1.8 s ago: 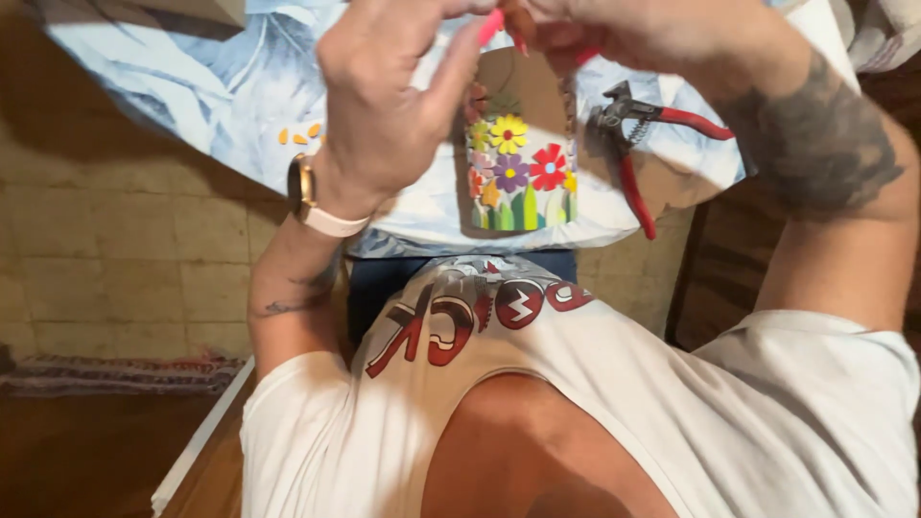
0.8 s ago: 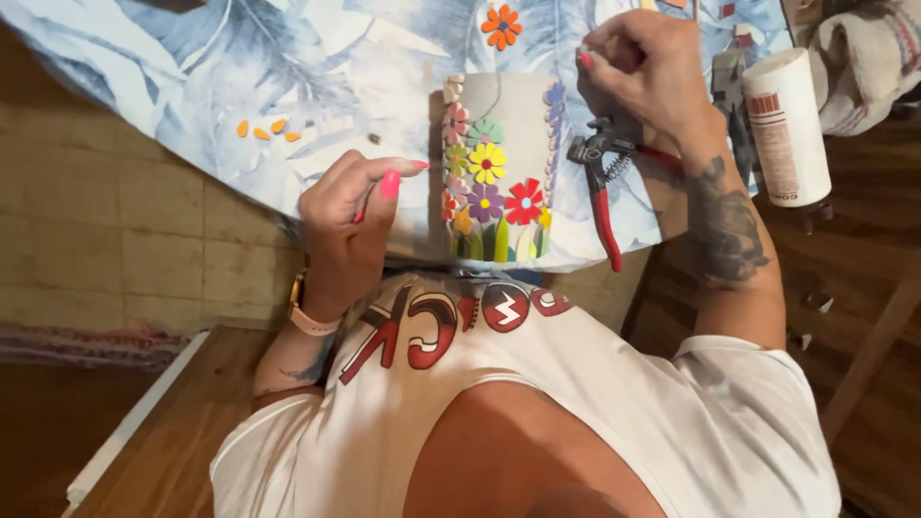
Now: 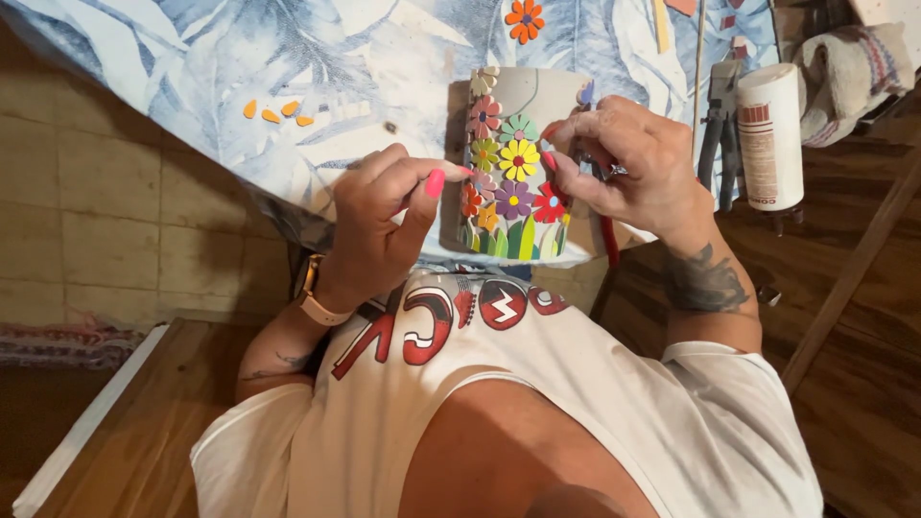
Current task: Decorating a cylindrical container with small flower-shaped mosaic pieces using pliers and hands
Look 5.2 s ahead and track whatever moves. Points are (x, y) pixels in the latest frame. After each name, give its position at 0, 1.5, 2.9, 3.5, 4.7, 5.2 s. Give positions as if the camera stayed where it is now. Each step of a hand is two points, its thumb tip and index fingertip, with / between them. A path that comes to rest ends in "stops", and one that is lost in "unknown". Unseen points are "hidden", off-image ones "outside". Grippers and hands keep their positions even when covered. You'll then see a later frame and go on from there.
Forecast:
cylindrical container with flower mosaic: (521, 165) (530, 177) (530, 177) (521, 152) (515, 143) (515, 144)
left hand: (432, 179)/(463, 177) (443, 106)/(502, 56) (430, 77)/(529, 41) (499, 211)/(508, 157) (488, 217)/(495, 147) (488, 218)/(495, 151)
right hand: (550, 150)/(559, 143) (636, 92)/(621, 68) (582, 112)/(590, 99) (579, 126)/(577, 129) (538, 143)/(542, 129) (542, 141)/(545, 131)

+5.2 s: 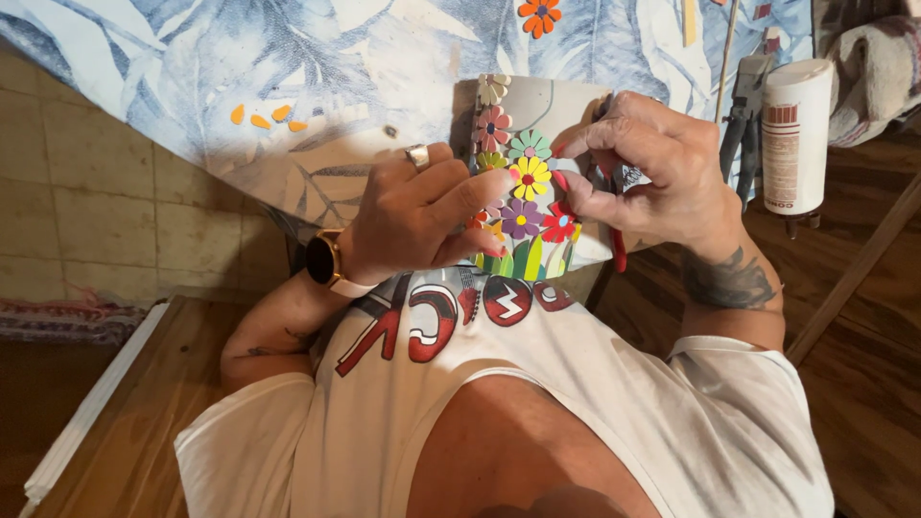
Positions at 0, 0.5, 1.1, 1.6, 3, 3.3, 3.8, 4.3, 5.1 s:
orange petal tile: hidden hidden hidden hidden (588, 148) (581, 144) (570, 138) (571, 139) (562, 143)
left hand: (498, 252)/(507, 174) (498, 251)/(508, 175) (496, 252)/(508, 176) (493, 254)/(508, 177) (514, 242)/(515, 172) stops
right hand: (559, 165)/(564, 155) (562, 168)/(567, 157) (560, 168)/(567, 158) (570, 170)/(584, 155) (603, 142)/(603, 148) (603, 135)/(597, 132) (594, 131)/(584, 115) (581, 138)/(575, 125) (576, 148)/(559, 127)

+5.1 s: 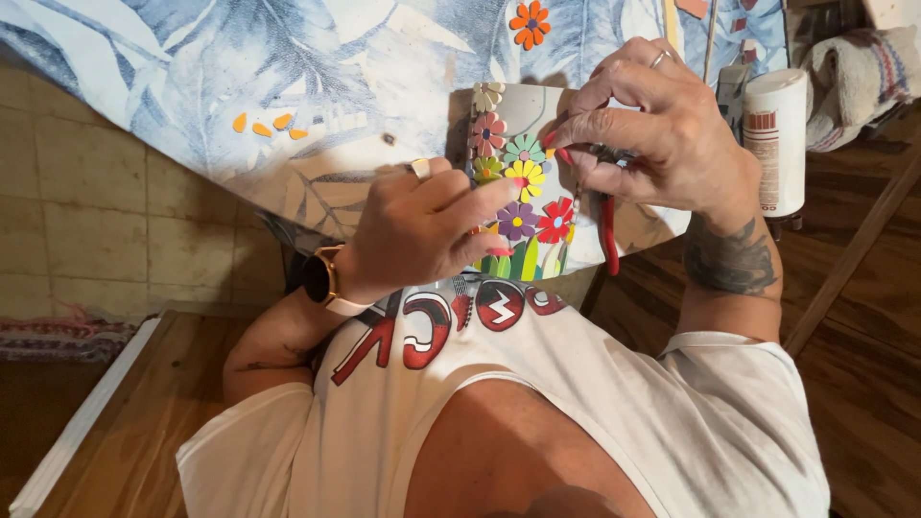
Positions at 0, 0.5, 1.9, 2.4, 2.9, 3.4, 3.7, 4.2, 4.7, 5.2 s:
orange petal tile: hidden hidden (494, 189) (511, 229) (521, 213) (584, 155) (561, 152) (558, 143) stops
orange petal tile: hidden hidden (484, 224) (499, 278) (499, 290) hidden hidden hidden hidden hidden
left hand: (508, 249)/(515, 185) (524, 248)/(535, 174) (337, 173)/(508, 100) (376, 238)/(534, 152) (388, 256)/(535, 161) (319, 154)/(412, 175) (321, 117)/(410, 151) (324, 110)/(412, 155) (324, 118)/(416, 152) (326, 119)/(424, 154)
right hand: (563, 157)/(546, 138) (558, 153)/(550, 138) (553, 205)/(564, 175) (525, 226)/(536, 207) (522, 224)/(540, 206) (594, 152)/(601, 144) (586, 153)/(574, 134) (572, 142)/(574, 126) (567, 142)/(567, 125) (567, 146)/(565, 130)

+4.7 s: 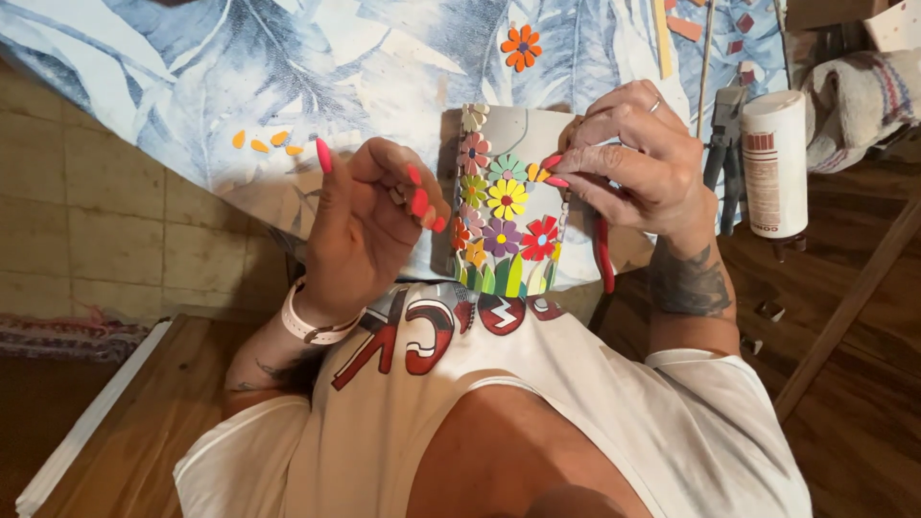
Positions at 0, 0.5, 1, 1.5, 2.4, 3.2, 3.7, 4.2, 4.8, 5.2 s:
orange petal tile: hidden hidden (442, 236) (474, 318) (669, 259) (625, 252) (595, 248) (568, 227) (538, 203) (527, 210)
orange petal tile: (279, 138) (279, 138) (279, 138) (279, 138) (282, 155) (436, 176) hidden hidden hidden hidden
left hand: (326, 155)/(410, 185) (327, 156)/(418, 187) (324, 194)/(481, 141) (364, 312)/(522, 223) (254, 205)/(264, 199) (420, 204)/(413, 199) (525, 273)/(516, 250) (474, 233)/(477, 218) (482, 232)/(478, 209) (491, 249)/(489, 224)
right hand: (555, 176)/(556, 159) (555, 179)/(554, 164) (572, 224)/(587, 195) (484, 290)/(506, 276) (675, 271)/(670, 249) (539, 267)/(540, 240) (598, 241)/(588, 231) (539, 204)/(550, 193) (533, 206)/(552, 197) (530, 212)/(541, 200)

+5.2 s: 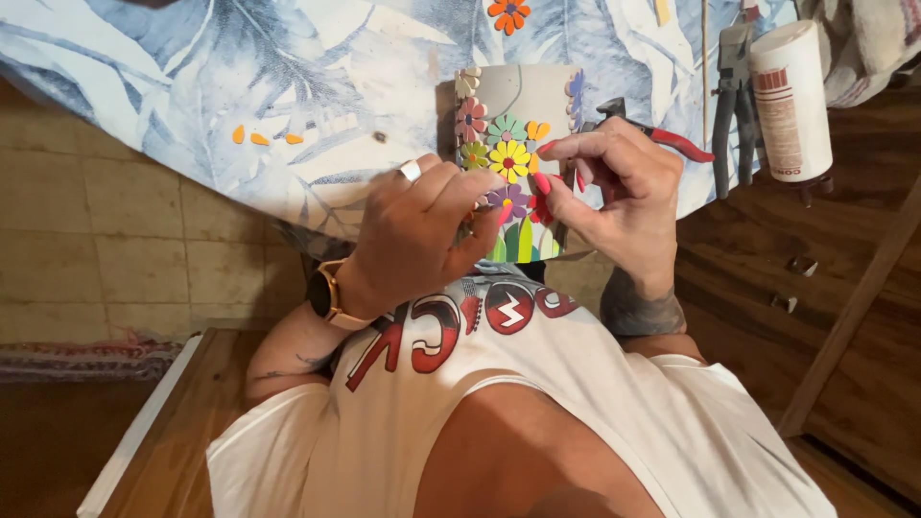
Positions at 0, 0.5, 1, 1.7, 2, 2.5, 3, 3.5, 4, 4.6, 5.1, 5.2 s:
cylindrical container with flower mosaic: (515, 163) (516, 161) (516, 162) (515, 163) (516, 163) (524, 162) (529, 151) stops
orange petal tile: hidden hidden hidden hidden hidden (605, 153) (577, 196) (577, 189) (576, 189) (571, 187) (554, 141) (553, 138)
left hand: (501, 207)/(496, 183) (505, 209)/(500, 183) (509, 212)/(504, 185) (506, 215)/(502, 188) (499, 218)/(500, 188) (503, 226)/(510, 194) (544, 213)/(558, 185) (566, 196)/(585, 175) (561, 203)/(579, 181) (558, 198)/(575, 175) (516, 174)/(521, 131) (511, 170)/(518, 128)
right hand: (538, 167)/(547, 152) (537, 166)/(544, 154) (536, 165)/(545, 153) (544, 167)/(545, 155) (644, 149)/(625, 119) (631, 173)/(642, 173) (587, 204)/(598, 169) (595, 192)/(597, 173) (596, 198)/(608, 181) (581, 187)/(588, 183) (566, 142)/(572, 138) (563, 139)/(569, 136)

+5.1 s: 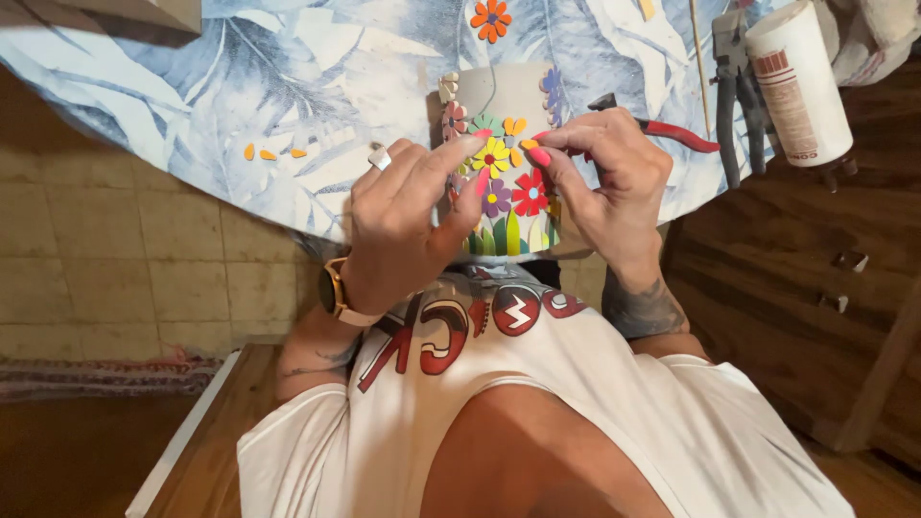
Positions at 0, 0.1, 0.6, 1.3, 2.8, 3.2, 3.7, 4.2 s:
cylindrical container with flower mosaic: (502, 158) (501, 155) (501, 152) (497, 152) (510, 193) stops
left hand: (483, 175)/(483, 136) (478, 173)/(481, 133) (471, 167)/(479, 125) (464, 169)/(478, 127) (319, 303)/(473, 191) (430, 249)/(484, 193) (484, 241)/(493, 214) (518, 268)/(531, 239)
right hand: (539, 144)/(544, 140) (536, 142)/(541, 138) (536, 142)/(540, 135) (533, 143)/(536, 136) (462, 301)/(458, 284) (520, 258)/(505, 264) (523, 242)/(568, 258) (591, 221)/(593, 204)

